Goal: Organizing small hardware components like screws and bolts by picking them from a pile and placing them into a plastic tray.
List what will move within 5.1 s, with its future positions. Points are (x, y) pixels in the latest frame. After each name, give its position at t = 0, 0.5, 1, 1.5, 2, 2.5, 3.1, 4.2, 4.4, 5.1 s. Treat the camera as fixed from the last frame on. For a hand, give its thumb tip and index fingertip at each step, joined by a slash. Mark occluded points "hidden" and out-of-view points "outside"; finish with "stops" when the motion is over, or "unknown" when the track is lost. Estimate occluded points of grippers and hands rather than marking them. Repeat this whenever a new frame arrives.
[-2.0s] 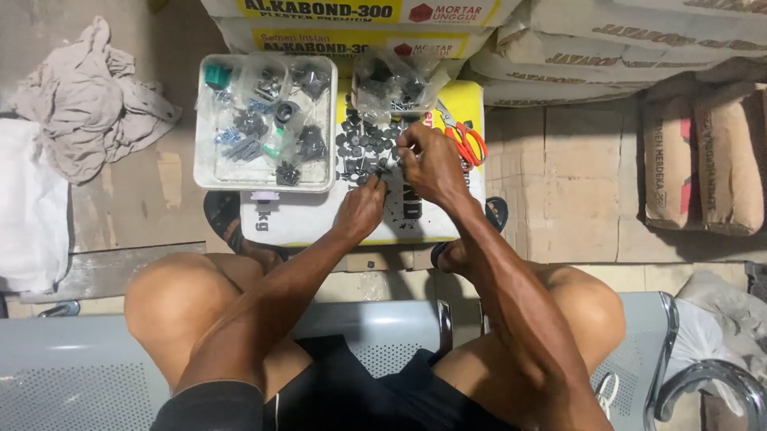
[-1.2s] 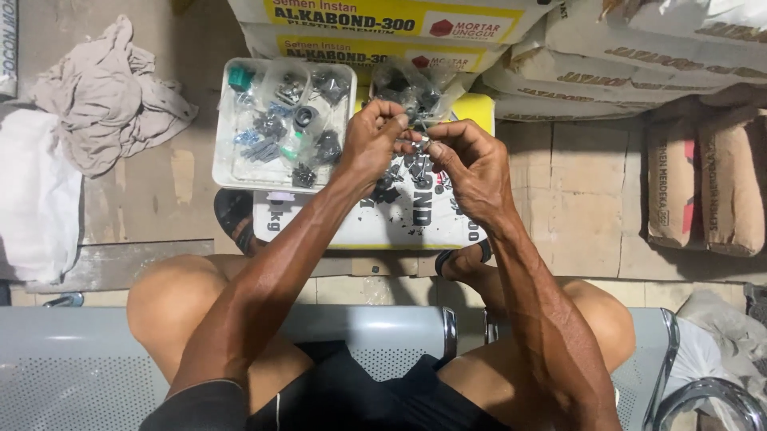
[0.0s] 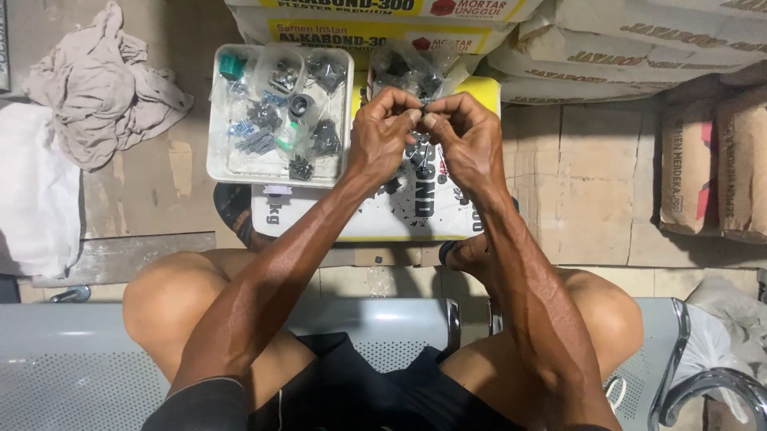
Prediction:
small metal screw: hidden hidden hidden hidden hidden (460, 153) (418, 157) (405, 128) hidden hidden
left hand: (414, 112)/(417, 107) (387, 112)/(390, 106) (397, 133)/(400, 141) (388, 197)/(391, 199) (398, 193)/(404, 190) (406, 131)/(406, 122) (408, 129)/(408, 122) (406, 142)/(401, 127) (399, 140)/(392, 123) (419, 192)/(419, 194)
right hand: (428, 116)/(427, 104) (390, 151)/(389, 144) (449, 157)/(445, 148) (455, 164)/(445, 166) (453, 161)/(442, 160) (475, 155)/(470, 141) (427, 163)/(421, 156) (409, 141)/(406, 139) (392, 165)/(392, 163) (451, 168)/(448, 170)

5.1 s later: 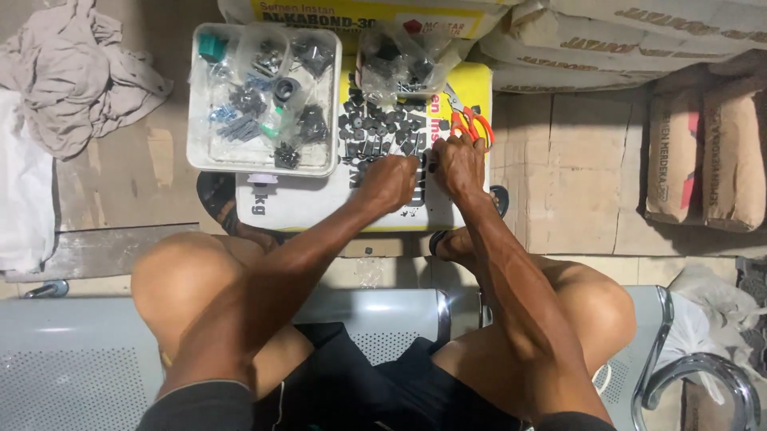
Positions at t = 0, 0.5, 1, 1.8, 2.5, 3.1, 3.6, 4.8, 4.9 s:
small metal screw: hidden (460, 101) (445, 130) (419, 126) hidden hidden hidden hidden hidden
small metal screw: hidden hidden hidden hidden hidden hidden (433, 135) (422, 118) (419, 117)
left hand: (409, 181)/(409, 184) (417, 185)/(419, 178) (408, 112)/(407, 104) (407, 118)/(412, 110) (388, 106)/(390, 101) (383, 136)/(386, 141) (411, 162)/(407, 166) (407, 110)/(409, 97) (401, 111)/(407, 98)
right hand: (441, 157)/(438, 159) (472, 100)/(464, 98) (456, 137)/(456, 126) (429, 136)/(424, 120) (390, 151)/(390, 148) (414, 169)/(410, 162) (432, 136)/(434, 136) (431, 133)/(432, 119) (431, 133)/(430, 119)

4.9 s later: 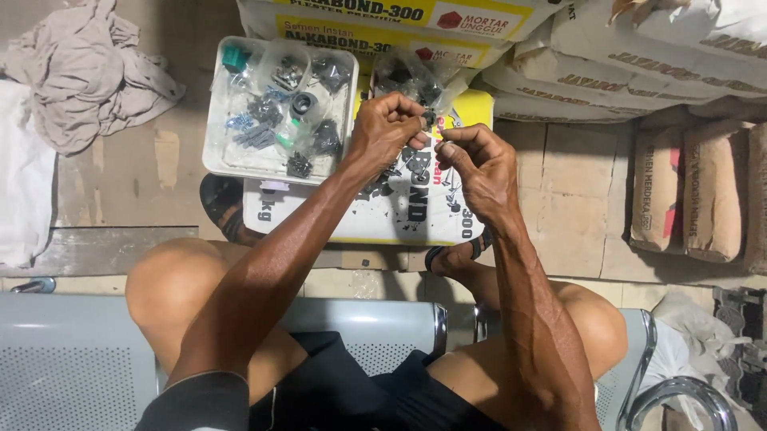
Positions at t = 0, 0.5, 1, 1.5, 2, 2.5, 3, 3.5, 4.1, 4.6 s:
small metal screw: hidden hidden hidden hidden hidden (449, 132) (449, 144) (435, 144) (432, 132) (433, 127)
black rubber washer: (429, 117) (442, 127) hidden hidden hidden hidden hidden hidden hidden hidden
left hand: (418, 124)/(424, 112) (434, 132)/(444, 126) (398, 122)/(399, 122) (403, 125)/(402, 128) (409, 146)/(409, 149) (411, 160)/(408, 165) (425, 133)/(425, 124) (433, 134)/(435, 124) (427, 108)/(426, 101) (421, 116)/(428, 112)
right hand: (447, 146)/(447, 133) (445, 137)/(452, 121) (398, 153)/(400, 150) (407, 169)/(404, 166) (434, 156)/(433, 156) (455, 139)/(450, 130) (460, 152)/(455, 146) (440, 154)/(439, 144) (441, 150)/(440, 136) (442, 142)/(440, 132)

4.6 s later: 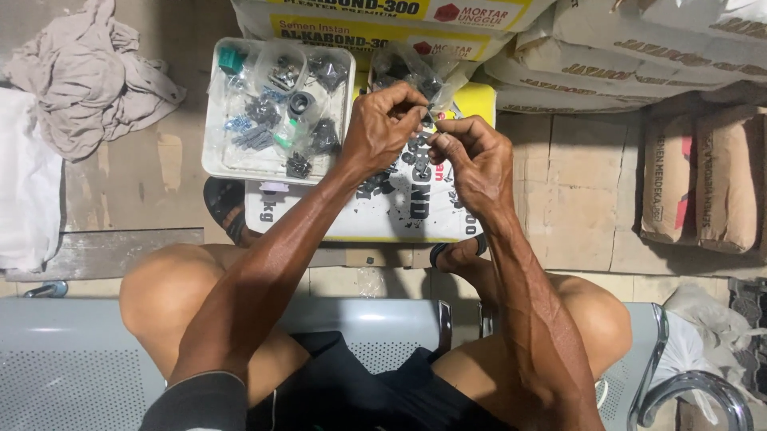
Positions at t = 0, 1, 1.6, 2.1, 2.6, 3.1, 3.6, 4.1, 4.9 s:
small metal screw: hidden hidden hidden (446, 126) (460, 137) (426, 131) (428, 132) (423, 131) hidden
left hand: (419, 110)/(426, 105) (377, 82)/(388, 80) (399, 123)/(404, 123) (407, 147)/(408, 152) (412, 161)/(412, 166) (412, 119)/(410, 111) (411, 125)/(421, 120) (408, 134)/(419, 129) (396, 124)/(395, 127)
right hand: (441, 136)/(439, 126) (382, 161)/(379, 157) (398, 174)/(396, 172) (450, 139)/(448, 127) (465, 142)/(463, 131) (436, 148)/(431, 135) (436, 148)/(432, 136) (425, 136)/(426, 119) (382, 162)/(383, 159)

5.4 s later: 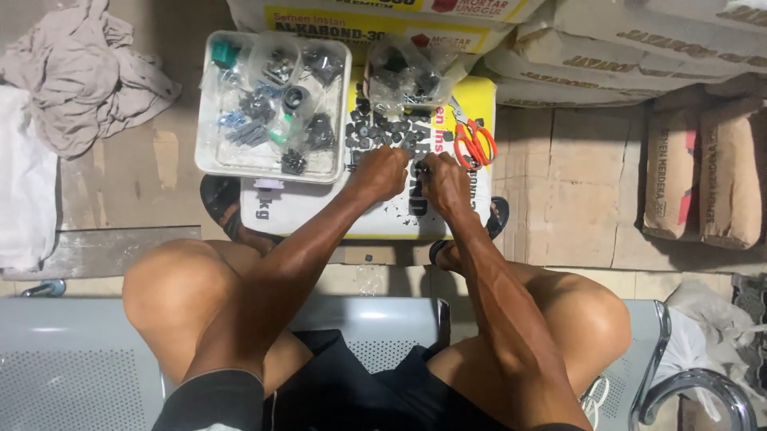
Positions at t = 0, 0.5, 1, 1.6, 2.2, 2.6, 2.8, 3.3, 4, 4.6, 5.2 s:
small metal screw: hidden (452, 140) (447, 126) (435, 124) (451, 119) (440, 120) (443, 120) hidden hidden hidden hidden
left hand: (401, 175)/(399, 179) (417, 166)/(418, 169) (419, 111)/(424, 110) (420, 108)/(424, 104) (430, 109)/(433, 101) (424, 115)/(430, 108) (432, 125)/(440, 122) (407, 136)/(412, 130) (378, 195)/(381, 196) (389, 199)/(390, 203) (423, 134)/(424, 130)
right hand: (425, 180)/(423, 173) (458, 149)/(453, 141) (455, 143)/(453, 126) (447, 134)/(442, 123) (462, 127)/(459, 118) (450, 131)/(446, 123) (450, 129)/(445, 118) (422, 141)/(424, 138) (455, 182)/(449, 171) (463, 159)/(463, 149) (451, 159)/(451, 148)

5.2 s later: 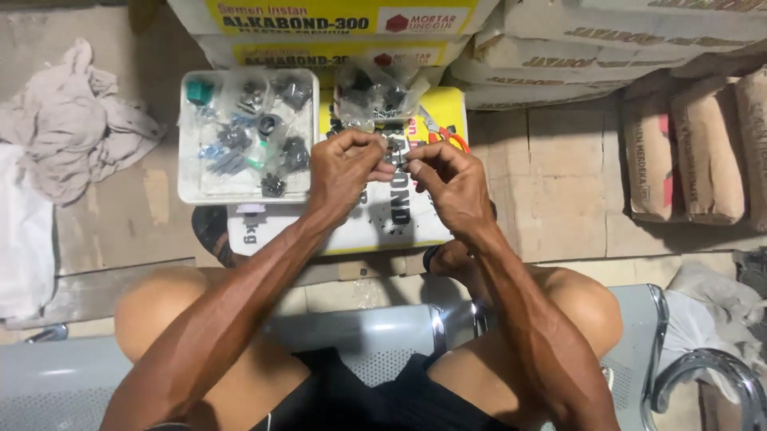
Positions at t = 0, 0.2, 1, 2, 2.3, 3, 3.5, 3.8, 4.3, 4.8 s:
small metal screw: hidden hidden hidden hidden hidden (421, 190) (417, 183) (398, 163) (381, 169) (383, 167)
left hand: (381, 145)/(383, 141) (391, 145)/(388, 137) (389, 155)/(392, 148) (367, 218)/(365, 218) (342, 219)/(341, 224) (345, 209)/(345, 209) (348, 210)/(348, 214) (365, 184)/(374, 185) (358, 167)/(358, 161) (377, 171)/(381, 165)
right hand: (410, 165)/(409, 155) (407, 160)/(403, 149) (401, 153)/(394, 145) (440, 183)/(437, 183) (435, 203)/(431, 200) (428, 197)/(420, 196) (429, 187)/(418, 186) (402, 167)/(400, 164) (392, 176)/(383, 169) (386, 174)/(383, 160)

